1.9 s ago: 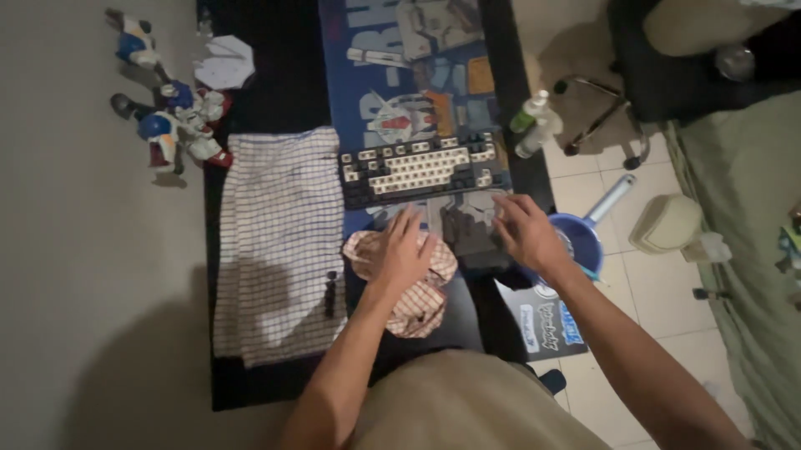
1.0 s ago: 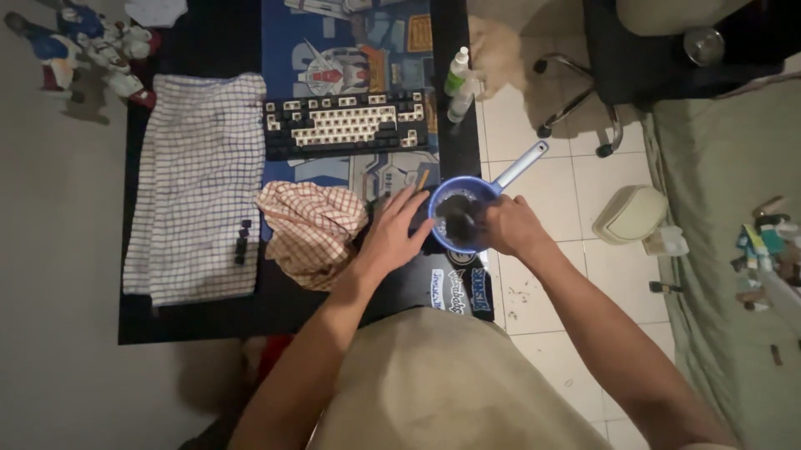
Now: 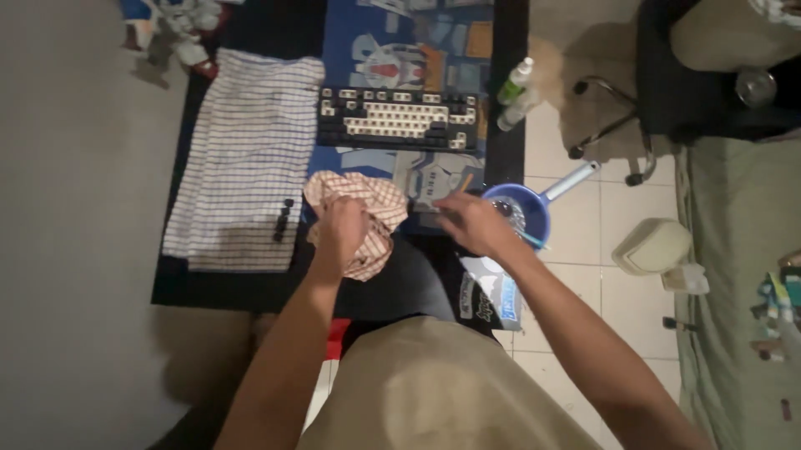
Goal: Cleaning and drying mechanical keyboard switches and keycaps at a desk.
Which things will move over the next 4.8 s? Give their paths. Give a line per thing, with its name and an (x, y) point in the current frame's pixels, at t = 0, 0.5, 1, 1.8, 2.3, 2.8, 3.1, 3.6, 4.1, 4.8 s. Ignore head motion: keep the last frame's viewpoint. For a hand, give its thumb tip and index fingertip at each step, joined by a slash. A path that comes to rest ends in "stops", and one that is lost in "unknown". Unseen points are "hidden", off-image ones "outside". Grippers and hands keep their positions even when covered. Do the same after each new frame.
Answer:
red checkered cloth: (360, 220) (384, 202) (369, 147) (386, 151) (389, 151) (371, 145) (348, 166) (373, 197) (365, 207) (422, 218)
left hand: (363, 212)/(362, 210) (329, 154)/(327, 152) (304, 150)/(300, 137) (307, 145)/(305, 133) (314, 147)/(312, 135) (325, 151)/(321, 136) (352, 167)/(347, 133) (370, 190)/(365, 179) (452, 226)/(451, 195) (497, 245)/(491, 216)
right hand: (442, 221)/(437, 205) (367, 158)/(372, 149) (319, 140)/(303, 113) (359, 130)/(354, 109) (400, 100)/(397, 104) (383, 123)/(381, 112) (362, 169)/(354, 157) (402, 183)/(406, 171) (532, 254)/(532, 249) (523, 237)/(509, 237)

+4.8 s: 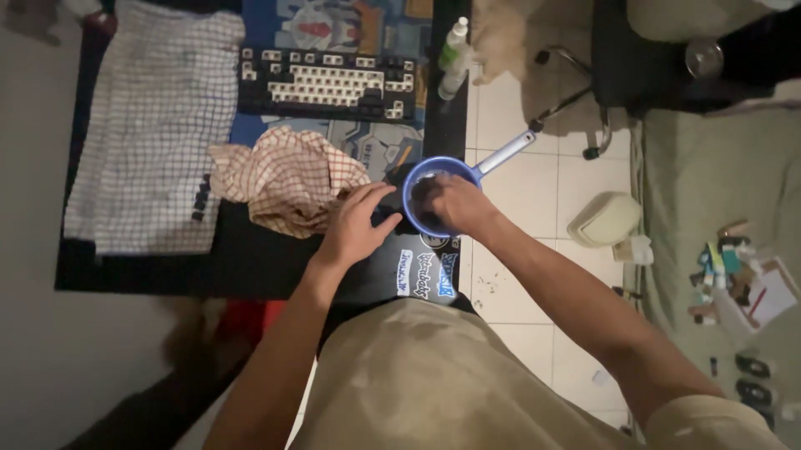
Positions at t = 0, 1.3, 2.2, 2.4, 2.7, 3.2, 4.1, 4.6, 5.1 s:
black keycap: hidden (452, 190) (458, 184) (459, 186) (458, 176) (470, 170) (483, 175) stops
left hand: (397, 216)/(391, 187) (449, 203)/(446, 185) (449, 193)/(451, 181) (454, 197)/(455, 178) (455, 192)/(452, 169) (475, 188)/(472, 158) (490, 191)/(486, 161) (489, 191)/(487, 158) (484, 184)/(484, 151)
right hand: (439, 211)/(427, 211) (469, 204)/(458, 186) (468, 194)/(463, 177) (470, 193)/(464, 179) (472, 182)/(468, 161) (487, 172)/(483, 164) (499, 178)/(501, 165) stops

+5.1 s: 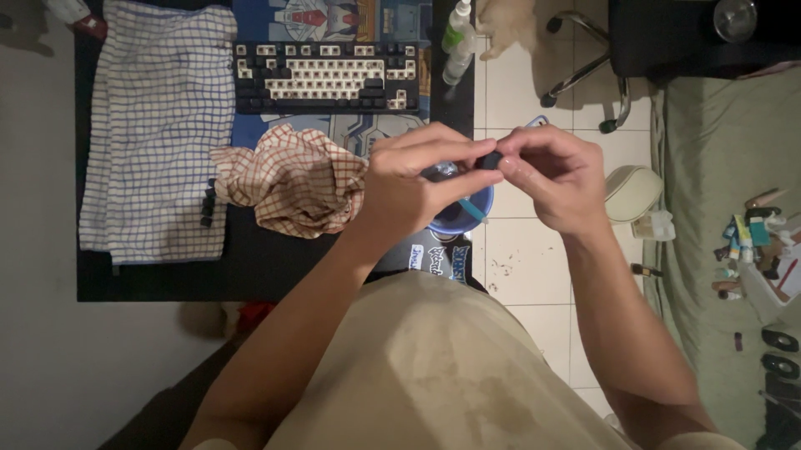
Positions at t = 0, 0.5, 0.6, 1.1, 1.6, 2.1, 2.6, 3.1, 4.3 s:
red checkered cloth: (294, 180) (294, 180) (294, 180) (294, 180) (294, 180) (294, 180) (315, 175) (278, 168) (323, 186)
black keycap: (489, 160) (488, 156) (483, 158) (469, 156) (418, 160) (349, 157) (304, 140) (250, 137) hidden
left hand: (494, 178)/(493, 141) (472, 155)/(482, 147) (469, 154)/(480, 158) (456, 172)/(466, 152) (397, 172)/(409, 150) (333, 165)/(341, 149) (281, 177)/(254, 156) (219, 125)/(219, 117) (315, 140)/(315, 119)
right hand: (505, 164)/(509, 149) (490, 168)/(491, 139) (482, 166)/(483, 142) (479, 160)/(477, 140) (429, 167)/(425, 149) (353, 167)/(350, 142) (302, 149)/(301, 130) (253, 149)/(246, 129) (342, 135)/(330, 121)

